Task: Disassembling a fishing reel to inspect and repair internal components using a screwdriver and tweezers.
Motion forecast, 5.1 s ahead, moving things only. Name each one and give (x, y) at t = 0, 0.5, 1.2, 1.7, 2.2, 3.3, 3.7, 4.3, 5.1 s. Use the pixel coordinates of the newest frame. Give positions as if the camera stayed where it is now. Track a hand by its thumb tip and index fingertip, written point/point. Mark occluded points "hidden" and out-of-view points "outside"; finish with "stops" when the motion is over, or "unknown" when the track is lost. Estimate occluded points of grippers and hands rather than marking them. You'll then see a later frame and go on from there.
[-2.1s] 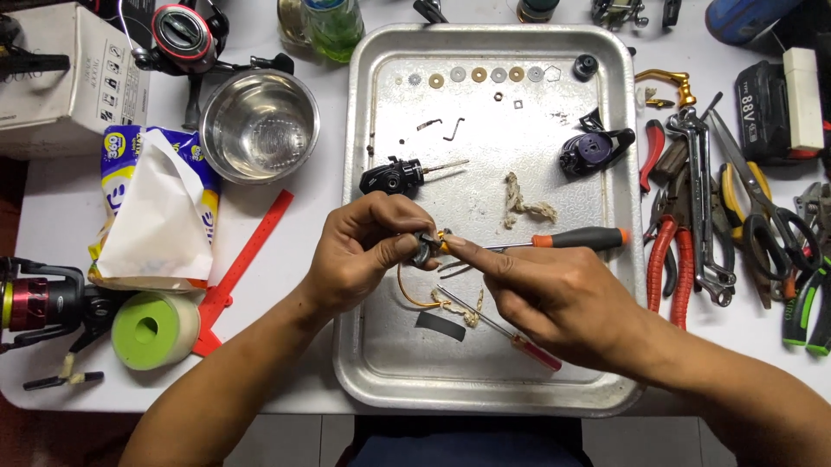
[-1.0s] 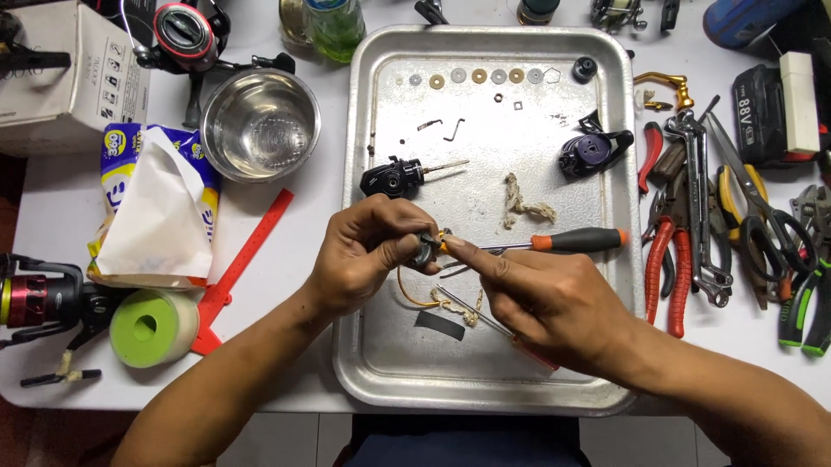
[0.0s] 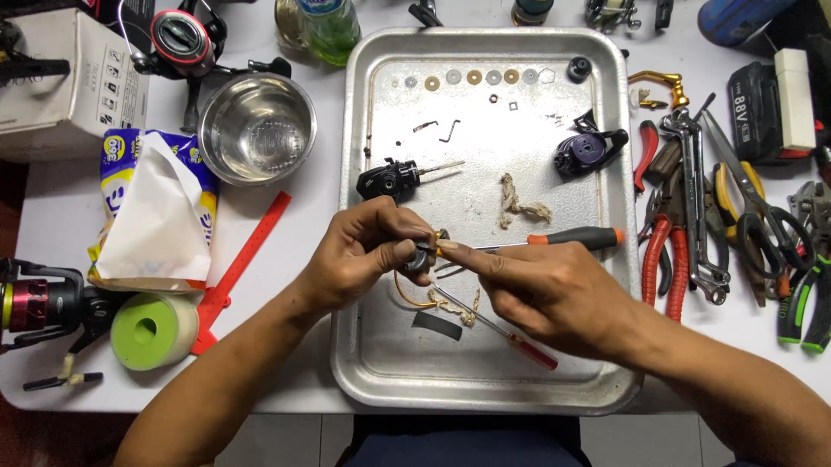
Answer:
right hand: (499, 287)/(448, 247) (498, 289)/(452, 253) (480, 307)/(444, 252) (489, 308)/(447, 257) (472, 299)/(441, 247) (487, 298)/(451, 245) (488, 292)/(449, 242) stops

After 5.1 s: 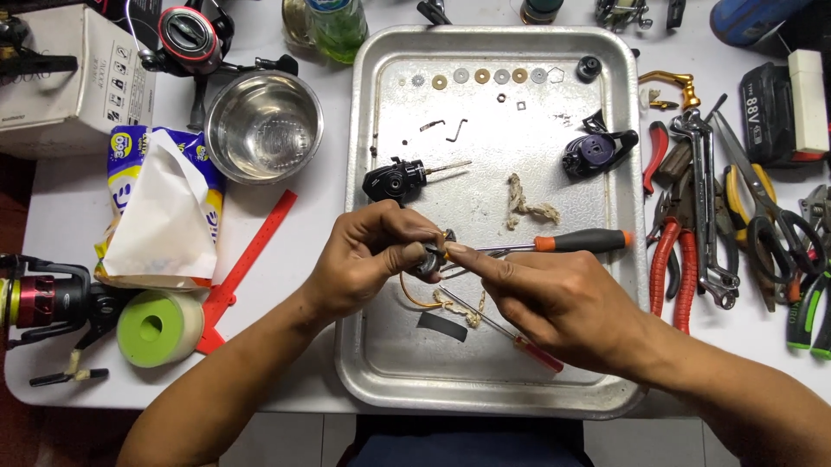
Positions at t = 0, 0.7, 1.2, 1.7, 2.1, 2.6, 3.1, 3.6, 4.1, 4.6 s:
small dark grey reel part: (430, 259) (428, 256) (429, 259) (431, 252) (428, 252) (425, 260) (424, 271) (419, 284) (425, 270) (433, 273)
small screwdriver with yellow-orange shaft: (448, 253) (447, 250) (449, 254) (449, 249) (446, 248) (446, 253) (447, 261) (463, 265) (458, 268) (455, 274)
left hand: (419, 251)/(418, 246) (419, 250)/(418, 241) (421, 253)/(423, 246) (421, 253)/(417, 246) (421, 250)/(419, 240) (418, 253)/(420, 247) (420, 259)/(417, 259) (409, 274)/(418, 259) (414, 260)/(413, 247) (426, 267)/(423, 256)
right hand: (499, 292)/(455, 251) (498, 289)/(453, 246) (498, 295)/(454, 250) (497, 292)/(454, 247) (498, 288)/(450, 246) (500, 291)/(455, 250) (505, 294)/(455, 258) (520, 292)/(473, 260) (519, 302)/(468, 263) (513, 322)/(464, 275)

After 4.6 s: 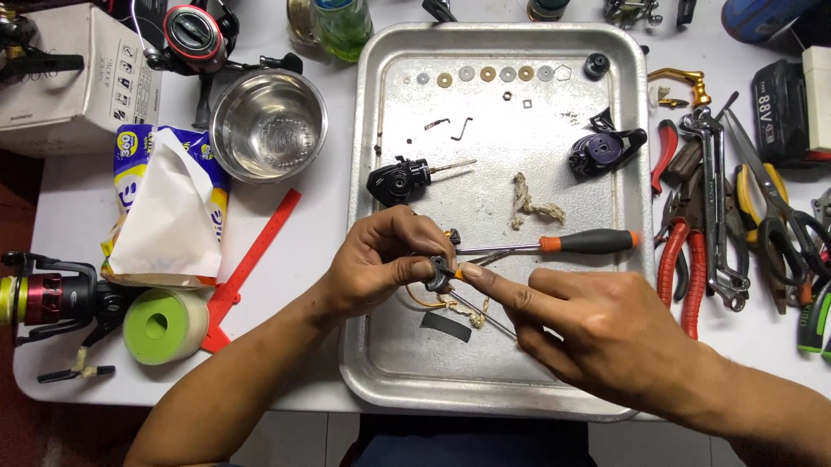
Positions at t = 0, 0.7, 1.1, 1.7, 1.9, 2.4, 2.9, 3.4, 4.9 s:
small dark grey reel part: (438, 272) (440, 269) (445, 268) (445, 264) (446, 255) (447, 235) (470, 274) (475, 265) (461, 266)
small screwdriver with yellow-orange shaft: (460, 274) (457, 272) (460, 273) (458, 269) (452, 267) (467, 241) (500, 249) (509, 231) (527, 248)
left hand: (430, 267)/(427, 255) (429, 268)/(418, 261) (435, 269)/(414, 267) (437, 267)/(424, 268) (436, 265)/(441, 272) (445, 248)/(433, 200) (467, 282)/(442, 178) (478, 282)/(480, 232) (449, 264)/(468, 247)
right hand: (519, 323)/(469, 275) (514, 318)/(463, 270) (512, 321)/(466, 270) (512, 322)/(465, 267) (497, 320)/(456, 265) (509, 291)/(473, 234) (479, 273)/(472, 270) (488, 255)/(484, 254) (541, 275)/(518, 232)

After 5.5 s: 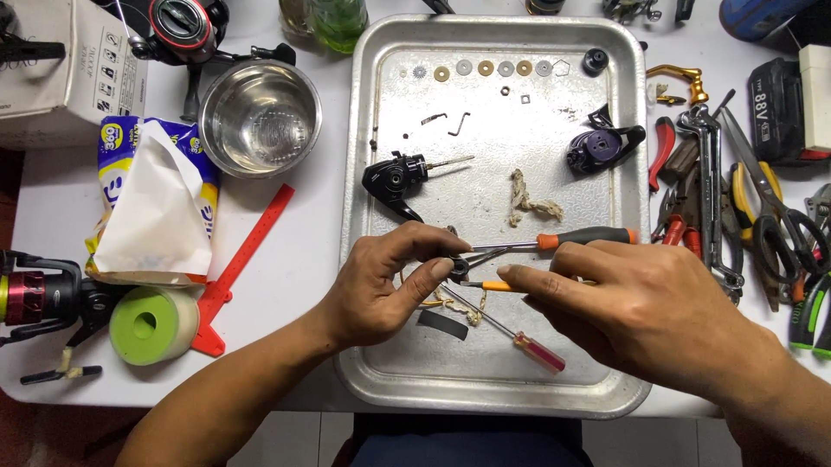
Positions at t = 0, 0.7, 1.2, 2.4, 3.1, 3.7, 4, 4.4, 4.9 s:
small dark grey reel part: (457, 269) (462, 279) (456, 279) (455, 276) (454, 284) (448, 295) (446, 282) (448, 243) (434, 225)
small screwdriver with yellow-orange shaft: (504, 287) (507, 285) (493, 285) (490, 279) (490, 284) (485, 294) (485, 281) (474, 253) (505, 239)
left hand: (446, 266)/(465, 249) (457, 288)/(466, 267) (458, 307)/(457, 273) (454, 303)/(454, 271) (446, 291)/(451, 273) (443, 290)/(455, 285) (438, 283)/(444, 267) (454, 265)/(443, 248) (433, 238)/(428, 207)
right hand: (540, 296)/(508, 276) (556, 295)/(507, 270) (543, 307)/(503, 276) (544, 291)/(499, 267) (533, 293)/(500, 271) (533, 297)/(492, 281) (527, 287)/(493, 271) (499, 278)/(478, 241) (516, 261)/(494, 219)

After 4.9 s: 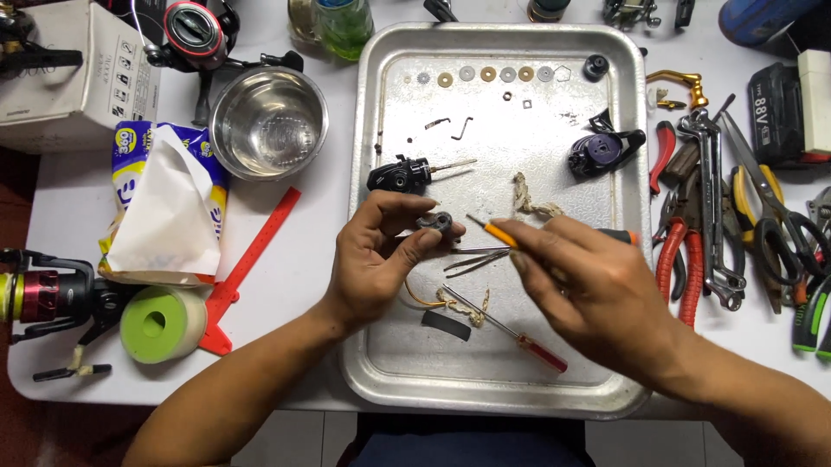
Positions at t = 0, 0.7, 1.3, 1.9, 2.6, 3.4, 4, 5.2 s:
small dark grey reel part: (438, 226) (455, 272) (470, 273) (453, 259) (459, 262) (459, 261) (453, 252) (444, 240)
small screwdriver with yellow-orange shaft: (506, 239) (518, 274) (518, 264) (505, 269) (500, 268) (496, 266) (489, 262) (483, 256)
left hand: (436, 238)/(431, 208) (443, 282)/(452, 261) (466, 301)/(470, 242) (453, 282)/(452, 246) (460, 285)/(455, 249) (456, 275)/(455, 246) (453, 270)/(447, 241) (441, 253)/(430, 226)
right hand: (518, 260)/(496, 220) (522, 289)/(496, 264) (483, 291)/(482, 263) (515, 285)/(500, 260) (514, 283)/(505, 258) (511, 280)/(508, 262) (503, 280)/(494, 257) (496, 275)/(486, 254)

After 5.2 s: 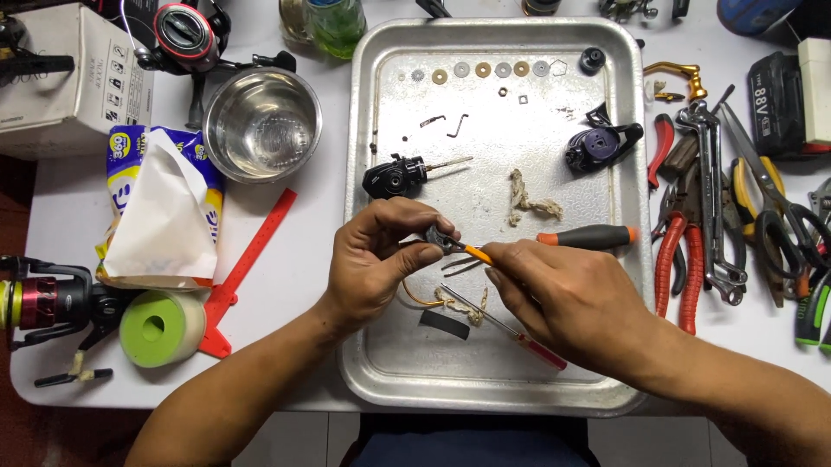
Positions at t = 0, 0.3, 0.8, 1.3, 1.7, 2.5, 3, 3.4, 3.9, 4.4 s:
small dark grey reel part: (440, 240) (440, 243) (443, 248) (447, 254) (441, 243) (441, 242) (439, 240) (447, 251) (445, 246) (451, 254)
left hand: (437, 254)/(425, 227) (439, 259)/(427, 234) (434, 257)/(434, 231) (433, 258)/(445, 235) (437, 258)/(428, 232) (436, 255)/(428, 235) (433, 251)/(423, 232) (434, 252)/(442, 238) (432, 253)/(431, 237) (441, 253)/(452, 233)
right hand: (494, 275)/(484, 253) (492, 276)/(485, 256) (489, 271)/(481, 254) (490, 277)/(479, 261) (487, 272)/(479, 254) (489, 269)/(482, 251) (496, 254)/(485, 236) (498, 251)/(483, 242) (492, 258)/(480, 241) (499, 255)/(497, 247)

